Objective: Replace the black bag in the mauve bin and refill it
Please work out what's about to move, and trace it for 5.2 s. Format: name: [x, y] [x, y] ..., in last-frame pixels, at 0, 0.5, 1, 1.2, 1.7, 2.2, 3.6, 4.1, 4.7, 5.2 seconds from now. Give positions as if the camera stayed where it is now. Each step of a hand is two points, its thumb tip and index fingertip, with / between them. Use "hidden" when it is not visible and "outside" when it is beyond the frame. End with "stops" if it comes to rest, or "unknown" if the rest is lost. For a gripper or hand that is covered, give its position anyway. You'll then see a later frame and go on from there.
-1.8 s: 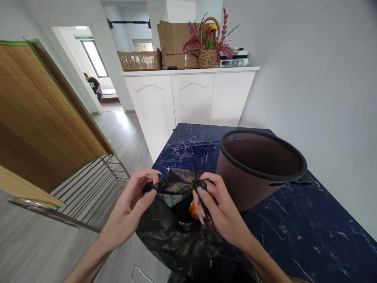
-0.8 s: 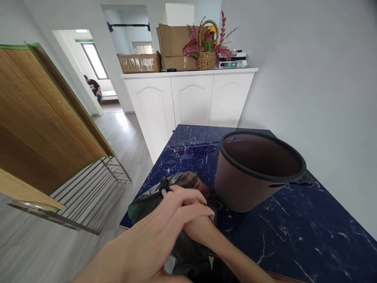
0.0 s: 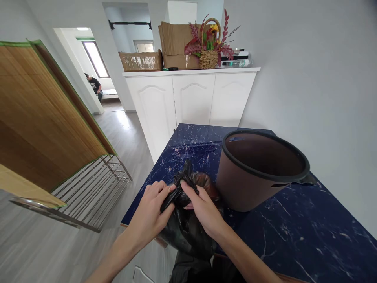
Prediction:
filled black trash bag: [184, 216] [186, 225] [184, 223] [183, 223] [187, 230] [187, 231] [190, 231] [192, 232] [188, 228] [192, 234]
left hand: [169, 199]/[177, 193] [178, 202]/[177, 202] [166, 192]/[174, 192] [159, 187]/[168, 187] [174, 195]/[176, 208] [185, 207]/[196, 198] [183, 201]/[176, 215] [190, 187]/[183, 202] [169, 180]/[163, 195] [160, 183]/[164, 190]
right hand: [180, 182]/[176, 187] [179, 181]/[178, 194] [185, 182]/[180, 184] [188, 179]/[181, 188] [173, 215]/[174, 189] [182, 184]/[174, 185] [193, 194]/[191, 199] [204, 210]/[186, 182] [212, 234]/[187, 208] [205, 266]/[202, 264]

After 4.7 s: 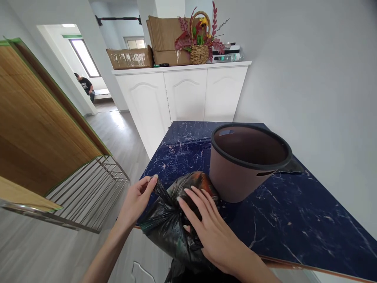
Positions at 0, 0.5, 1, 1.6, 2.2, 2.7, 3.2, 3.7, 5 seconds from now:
filled black trash bag: [180, 222] [183, 227] [368, 261] [321, 200] [328, 204] stops
mauve plastic bin: [246, 161] [246, 161] [246, 161] [246, 161] [246, 161] [242, 159] [238, 158] [220, 156] [261, 174]
empty black bin liner: [293, 166] [293, 166] [293, 166] [293, 166] [293, 166] [293, 166] [293, 166] [293, 166] [217, 232]
left hand: [159, 177]/[156, 192] [151, 180]/[157, 187] [165, 183]/[167, 190] [170, 186]/[167, 191] [170, 186]/[167, 190] [168, 187]/[166, 191] [168, 187]/[166, 190] [168, 188]/[166, 189] [214, 235]/[206, 224]
right hand: [203, 226]/[178, 202] [195, 255]/[192, 255] outside/[369, 230] [344, 206]/[324, 184] [263, 189]/[253, 171] unknown

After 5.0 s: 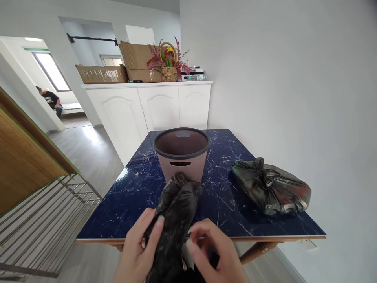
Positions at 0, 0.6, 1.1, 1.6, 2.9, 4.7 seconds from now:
empty black bin liner: [176, 224] [168, 231] [157, 226] [190, 234] [194, 239] [166, 230]
left hand: [165, 221]/[166, 219] [150, 233]/[148, 213] [117, 206]/[117, 192] unknown
right hand: [188, 239]/[188, 238] [174, 239]/[175, 249] [215, 221]/[206, 222] [227, 233]/[213, 232] [233, 238]/[227, 245] [176, 241]/[154, 227]

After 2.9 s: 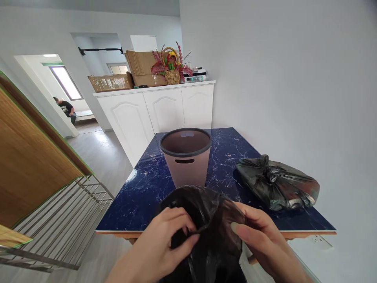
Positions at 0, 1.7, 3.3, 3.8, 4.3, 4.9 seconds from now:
empty black bin liner: [200, 232] [160, 240] [171, 142] [165, 134] [176, 140] [182, 149]
left hand: [192, 234]/[191, 235] [172, 154]/[176, 144] [73, 36]/[69, 19] [140, 92]/[139, 84] [143, 112]/[140, 108] [155, 128]/[154, 127]
right hand: [231, 222]/[227, 230] [183, 229]/[163, 217] [230, 162]/[202, 147] unknown

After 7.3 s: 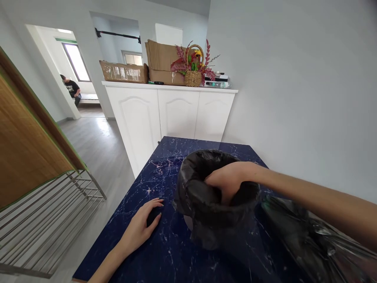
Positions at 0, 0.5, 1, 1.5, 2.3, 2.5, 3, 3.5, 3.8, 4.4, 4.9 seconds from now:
filled black trash bag: [318, 244] [318, 244] [318, 244] [318, 244] [318, 244] [318, 244] [318, 244] [318, 244] [318, 244] [313, 253] [242, 251]
mauve plastic bin: [216, 200] [216, 200] [234, 181] [271, 165] [278, 166] stops
empty black bin liner: [216, 193] [217, 192] [238, 169] [276, 155] [289, 156] stops
left hand: [160, 215]/[162, 206] [161, 215]/[164, 206] [162, 216]/[164, 208] [161, 222]/[164, 210] [158, 233]/[156, 215] [157, 233]/[155, 216] [158, 234]/[154, 218] [157, 233]/[155, 217] [157, 234]/[156, 219] [158, 235]/[157, 221] [202, 245]/[205, 230]
right hand: [222, 208]/[207, 202] [239, 210]/[221, 189] [245, 186]/[262, 188] [278, 159]/[280, 157] [255, 254]/[245, 250] [255, 256]/[244, 254] [254, 261]/[244, 261] [257, 263]/[247, 261] [332, 273]/[320, 257] [308, 244]/[285, 224] [240, 232]/[231, 217]

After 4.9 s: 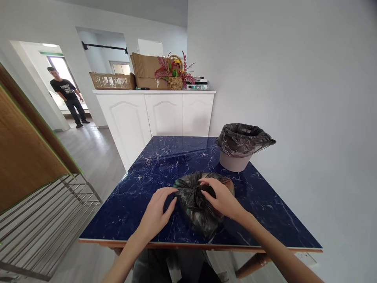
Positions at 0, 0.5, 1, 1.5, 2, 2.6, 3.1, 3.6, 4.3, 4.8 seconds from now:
filled black trash bag: [203, 202] [205, 202] [204, 196] [204, 205] [207, 207] [210, 221] [209, 220] [203, 204] [193, 200] [193, 200]
clear plastic bottle with green cap: hidden hidden hidden hidden hidden [197, 208] [197, 207] [185, 186] [136, 160] [137, 161]
left hand: [175, 200]/[178, 192] [177, 188]/[180, 183] [188, 190]/[184, 176] [157, 194]/[153, 182] [188, 211]/[190, 203] [190, 206]/[200, 200] [196, 219]/[199, 199] [179, 198]/[178, 180] [135, 161]/[141, 157] [137, 163]/[151, 157]
right hand: [203, 191]/[198, 182] [224, 188]/[220, 181] [221, 191]/[219, 171] [252, 233]/[239, 212] [206, 240]/[196, 233] [226, 264]/[226, 257] [219, 212]/[226, 218] [220, 210]/[225, 208] [222, 209]/[223, 209] [223, 209]/[223, 206]

